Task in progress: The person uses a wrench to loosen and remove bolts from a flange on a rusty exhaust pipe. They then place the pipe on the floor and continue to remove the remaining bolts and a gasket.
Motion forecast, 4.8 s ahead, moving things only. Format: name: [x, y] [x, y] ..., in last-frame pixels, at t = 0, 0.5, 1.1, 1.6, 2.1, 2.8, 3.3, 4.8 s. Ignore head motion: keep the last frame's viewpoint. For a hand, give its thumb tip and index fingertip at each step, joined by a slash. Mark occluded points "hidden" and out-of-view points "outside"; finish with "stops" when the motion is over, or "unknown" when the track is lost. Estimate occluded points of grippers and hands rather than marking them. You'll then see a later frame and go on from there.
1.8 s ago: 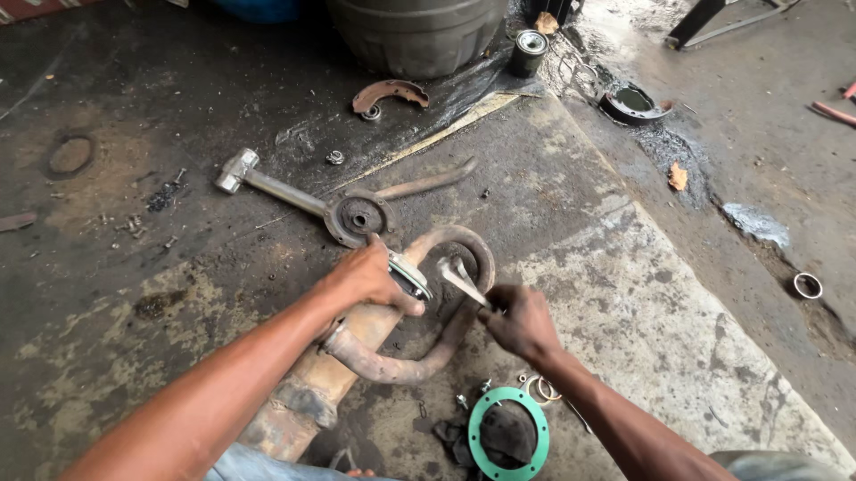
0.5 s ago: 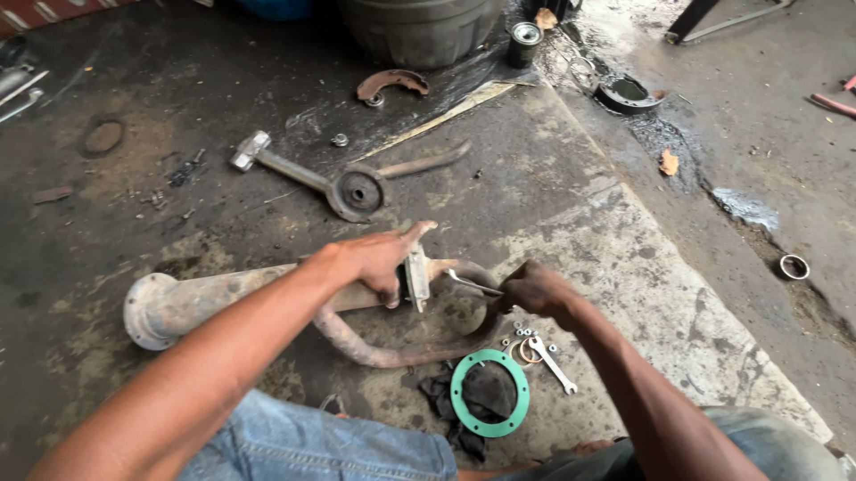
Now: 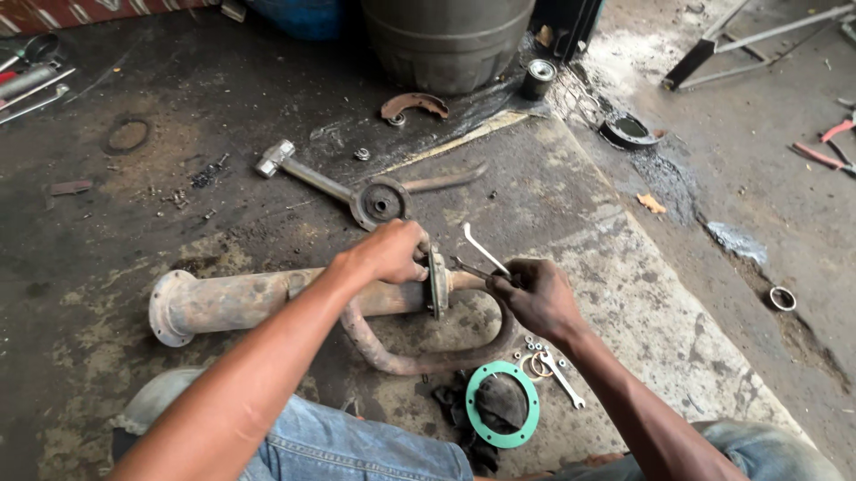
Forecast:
rusty flanged exhaust pipe: [341, 293] [330, 290] [329, 288] [326, 291] stops
long silver ring wrench: [492, 261] [462, 243] [460, 255] [457, 257] [461, 264] [489, 295] stops
dark open-ended wrench: [484, 277] [464, 264] [475, 299] [471, 302] [470, 303] [484, 263] [458, 250] [464, 264]
left hand: [420, 275]/[419, 256] [395, 264]/[399, 268] [407, 265]/[404, 263] [401, 248]/[419, 251] [403, 262]/[416, 268] [402, 278]/[413, 239] [437, 274]/[428, 253] [419, 273]/[425, 256]
right hand: [493, 282]/[493, 280] [469, 263]/[467, 260] [455, 270]/[453, 262] [444, 271]/[445, 265] [443, 272]/[450, 260] [480, 231]/[484, 269] [440, 256]/[447, 248] [449, 264]/[444, 265]

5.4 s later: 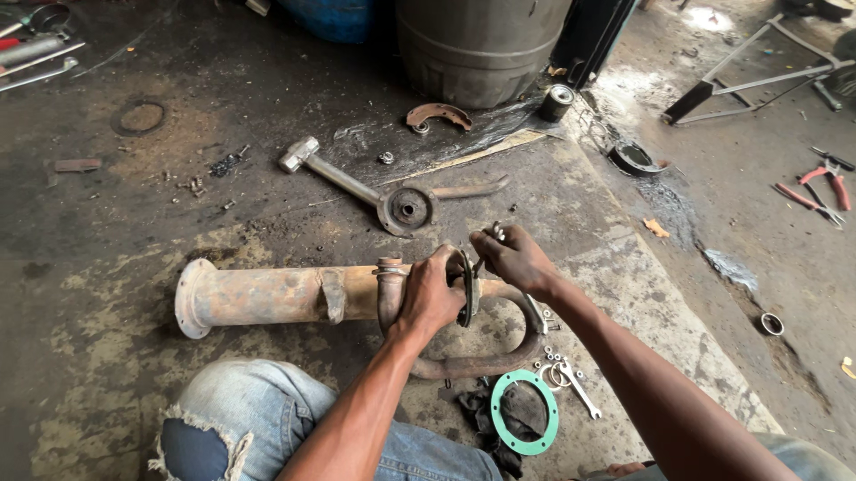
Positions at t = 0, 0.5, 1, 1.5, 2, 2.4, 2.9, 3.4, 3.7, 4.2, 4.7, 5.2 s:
dark open-ended wrench: [487, 250] [481, 244] [497, 280] [485, 286] [478, 247] [498, 237] [476, 251] [487, 251] [482, 257] [490, 243] [478, 270] [474, 247]
left hand: [454, 288]/[453, 260] [459, 284]/[460, 264] [454, 282]/[458, 264] [456, 283]/[458, 266] [471, 283]/[457, 265] [472, 282]/[452, 266] [467, 283]/[453, 271] [465, 284]/[457, 269] [458, 286]/[461, 267] [466, 295]/[463, 271] [474, 300]/[457, 275] [474, 297]/[462, 273]
right hand: [475, 236]/[484, 262] [477, 222]/[474, 249] [486, 280]/[486, 279] [481, 292]/[477, 283] [469, 241]/[476, 257] [489, 230]/[490, 247] [469, 245]/[475, 262] [479, 246]/[481, 263] [474, 256]/[473, 277] [483, 240]/[483, 260] [474, 278]/[472, 275] [468, 230]/[474, 261]

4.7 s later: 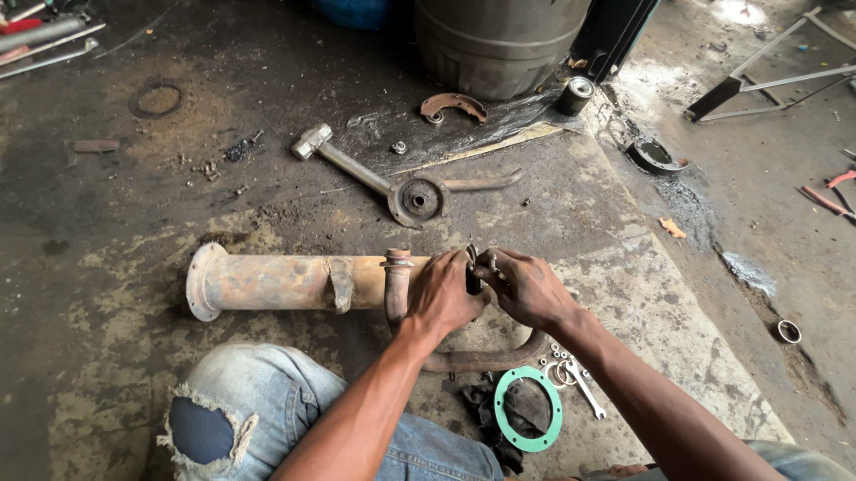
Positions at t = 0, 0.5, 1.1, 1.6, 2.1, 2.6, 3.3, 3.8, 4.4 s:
dark open-ended wrench: [487, 265] [484, 241] [491, 265] [487, 247] [500, 243] [499, 265] [486, 248] [505, 246] [490, 269]
left hand: [482, 294]/[465, 268] [482, 291]/[471, 267] [485, 288]/[465, 261] [487, 286]/[465, 261] [495, 288]/[461, 244] [494, 296]/[453, 277] [486, 289]/[450, 268] [482, 298]/[445, 233] [421, 286]/[405, 281]
right hand: [482, 272]/[481, 269] [479, 223]/[483, 255] [484, 269]/[484, 274] [483, 240]/[489, 266] [497, 229]/[499, 253] [492, 265]/[493, 270] [483, 243]/[492, 270] [502, 237]/[500, 264] [486, 270]/[485, 281]

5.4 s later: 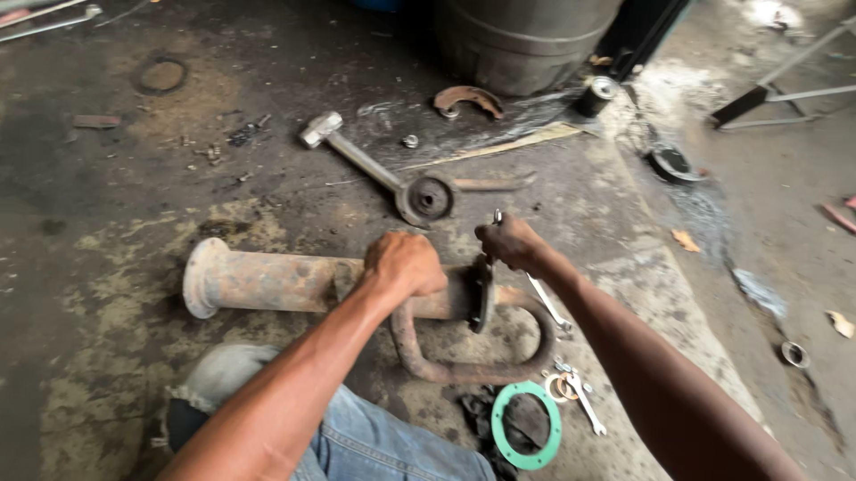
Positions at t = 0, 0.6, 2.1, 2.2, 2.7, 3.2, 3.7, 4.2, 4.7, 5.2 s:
dark open-ended wrench: [492, 242] [517, 271] [493, 262] [491, 259] [517, 245] [493, 277] [494, 270] [488, 254] [494, 275] [487, 274]
right hand: [481, 231]/[493, 249] [511, 242]/[513, 292] [501, 222]/[513, 250] [500, 215]/[515, 237] [533, 184]/[540, 218] [508, 250]/[515, 285] [509, 231]/[518, 267] [490, 200]/[503, 213] [514, 225]/[524, 262] [497, 233]/[508, 263]

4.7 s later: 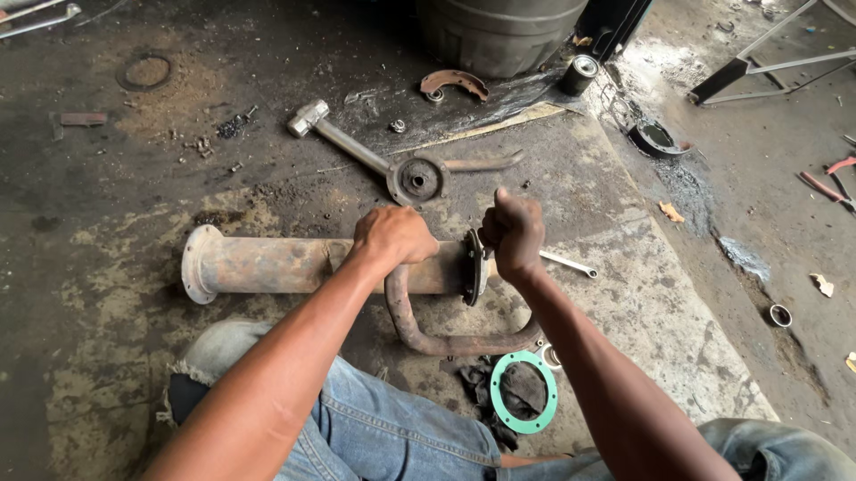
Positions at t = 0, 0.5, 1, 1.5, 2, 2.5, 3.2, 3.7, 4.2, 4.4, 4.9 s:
rusty flanged exhaust pipe: [362, 266] [365, 264] [362, 262] [363, 266] [364, 260] [366, 275] [365, 284] [370, 283] [364, 297] [360, 304] [366, 320]
dark open-ended wrench: [487, 242] [480, 242] [477, 226] [477, 246] [483, 236] [484, 230] [487, 239] [480, 249] [476, 261] [474, 267] [475, 271]
left hand: [404, 250]/[406, 252] [405, 251]/[405, 252] [406, 250]/[406, 250] [408, 249]/[406, 253] [403, 248]/[407, 250] [419, 251]/[415, 259] [455, 219]/[444, 233] [459, 219]/[438, 231] [429, 272]/[427, 275] [424, 285]/[421, 296] [436, 294]/[433, 296]
right hand: [504, 192]/[516, 228] [488, 201]/[500, 230] [476, 174]/[478, 180] [490, 230]/[503, 248] [496, 212]/[512, 219] [480, 169]/[483, 176] [500, 215]/[510, 232] [490, 225]/[509, 233] [480, 254]/[497, 266] [486, 251]/[499, 264] [474, 238]/[488, 249]

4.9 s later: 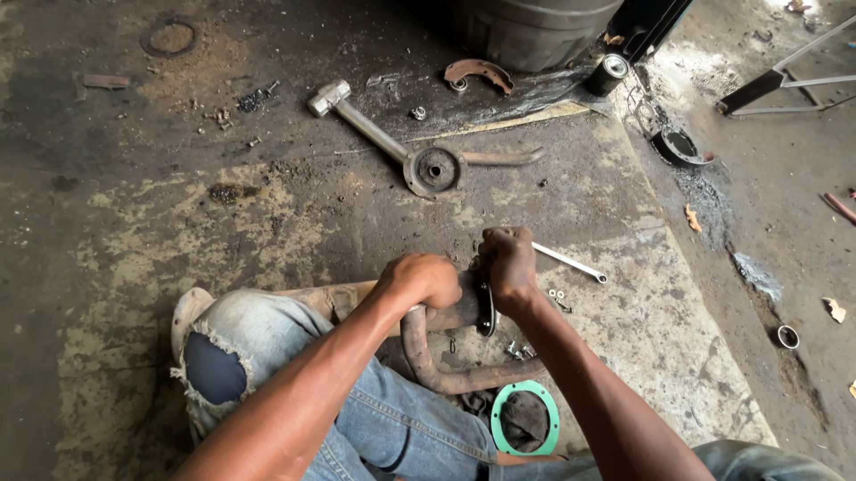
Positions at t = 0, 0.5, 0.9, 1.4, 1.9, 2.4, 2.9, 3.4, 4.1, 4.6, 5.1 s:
dark open-ended wrench: [487, 269] [480, 265] [479, 263] [479, 246] [495, 259] [500, 272] [496, 277] [495, 268] [492, 264] [493, 256] [490, 256]
right hand: [488, 236]/[502, 248] [483, 236]/[492, 241] [482, 241]/[497, 249] [480, 225]/[482, 231] [487, 195]/[495, 220] [509, 241]/[524, 277] [501, 251]/[488, 258] [504, 249]/[488, 245] [497, 235]/[498, 253] [498, 213]/[489, 242] [488, 201]/[478, 220]

